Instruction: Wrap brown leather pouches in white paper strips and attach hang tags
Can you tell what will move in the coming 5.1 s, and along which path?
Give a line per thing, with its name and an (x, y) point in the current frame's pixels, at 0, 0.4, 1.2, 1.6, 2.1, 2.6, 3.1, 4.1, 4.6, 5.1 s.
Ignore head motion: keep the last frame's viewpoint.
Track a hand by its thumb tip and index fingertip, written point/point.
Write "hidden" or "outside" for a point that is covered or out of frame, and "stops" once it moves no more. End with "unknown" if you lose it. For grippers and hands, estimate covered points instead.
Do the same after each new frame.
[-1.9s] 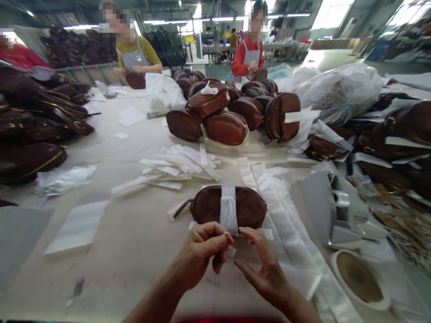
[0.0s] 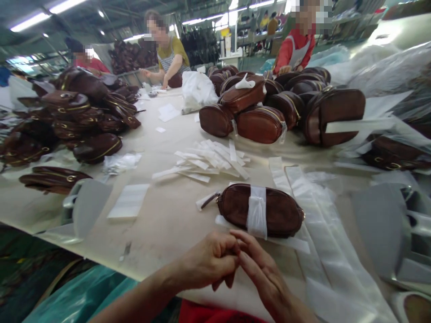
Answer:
small hang tag with string: (226, 241) (219, 234) (217, 195) (216, 196) (217, 196) (216, 199) (209, 199) (210, 198) (210, 198) (208, 194)
left hand: (240, 267)/(240, 272) (218, 238)/(219, 244) (214, 200)/(217, 194) (213, 201)/(218, 194) (215, 201)/(219, 199) (215, 204)/(217, 206) (201, 204)/(203, 206) (208, 196)/(210, 192) (210, 201)/(211, 201) (202, 194)/(205, 195)
right hand: (241, 257)/(230, 236) (225, 238)/(221, 237) (216, 187)/(221, 194) (216, 192)/(222, 197) (218, 190)/(224, 195) (215, 195)/(221, 199) (214, 193)/(216, 199) (214, 195)/(214, 201) (213, 196)/(214, 200) (217, 192)/(218, 198)

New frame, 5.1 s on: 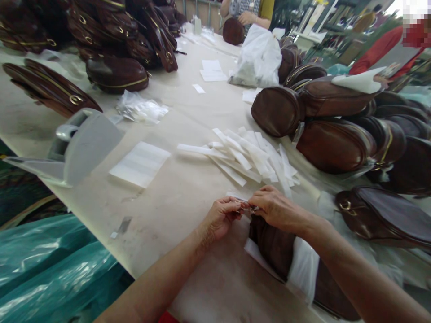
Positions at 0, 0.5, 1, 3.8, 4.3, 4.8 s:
brown leather pouch: (385, 216) (385, 216) (385, 216) (385, 216) (389, 218) (408, 243)
left hand: (244, 207)/(243, 207) (238, 200)/(239, 202) (254, 210)/(252, 197) unknown
right hand: (257, 209)/(254, 215) (264, 200)/(267, 209) (261, 198)/(253, 199) unknown

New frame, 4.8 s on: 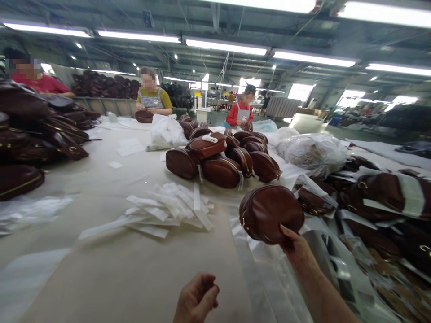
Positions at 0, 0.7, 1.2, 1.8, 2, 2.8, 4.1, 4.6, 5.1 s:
brown leather pouch: (271, 214) (224, 295) outside outside (122, 319) hidden (204, 302) (202, 295) (204, 288)
right hand: (278, 226)/(281, 221) outside/(239, 284) outside outside outside (266, 285)/(267, 268) (213, 321)/(207, 300) (213, 294)/(218, 261) (210, 280)/(220, 268)

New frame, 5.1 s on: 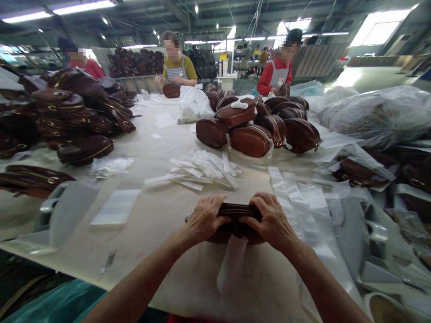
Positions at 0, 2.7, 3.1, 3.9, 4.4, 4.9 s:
brown leather pouch: (234, 223) hidden (244, 223) (234, 231) (217, 211) (251, 219)
wide white paper strip: (232, 262) hidden hidden (225, 246) (206, 237) (246, 217)
long translucent white strip: hidden (285, 208) (274, 206) (271, 195) (258, 213) hidden
right hand: (241, 215)/(249, 209) (287, 186)/(287, 184) (267, 201)/(265, 195) (272, 209)/(268, 209) (263, 230)/(262, 218) (270, 257)/(259, 241)

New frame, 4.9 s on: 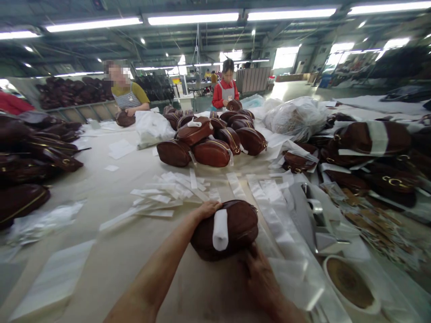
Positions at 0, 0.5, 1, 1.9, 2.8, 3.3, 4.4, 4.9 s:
brown leather pouch: (225, 230) (227, 228) (227, 228) hidden (229, 239) (230, 241) hidden hidden
wide white paper strip: (220, 230) (224, 232) (224, 231) hidden (227, 244) (228, 247) hidden hidden
short white paper strip: hidden hidden hidden (200, 190) (208, 205) (216, 200) hidden hidden
right hand: (249, 262)/(237, 250) (254, 263)/(247, 256) (247, 286)/(242, 268) (197, 184)/(201, 188) (233, 208)/(226, 208) (222, 200)/(225, 201) (215, 215)/(217, 211) unknown

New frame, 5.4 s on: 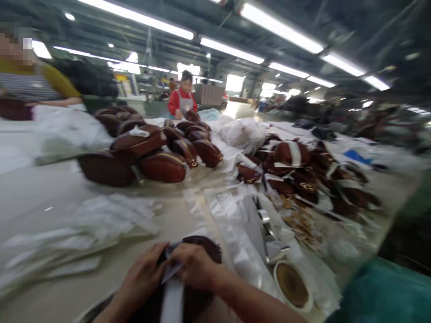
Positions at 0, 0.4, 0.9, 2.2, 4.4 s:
brown leather pouch: (176, 283) (178, 282) (177, 282) (178, 280) (183, 258)
wide white paper strip: (172, 296) (182, 313) (185, 299) (183, 315) (181, 269)
long translucent white strip: (174, 251) (172, 255) (172, 256) (176, 261) (178, 253)
left hand: (162, 264)/(170, 248) outside/(180, 298) outside/(190, 322) outside/(177, 288) unknown
right hand: (175, 271)/(171, 274) (182, 269)/(172, 272) (180, 268)/(174, 272) (184, 298)/(168, 301) (220, 202)/(218, 202)

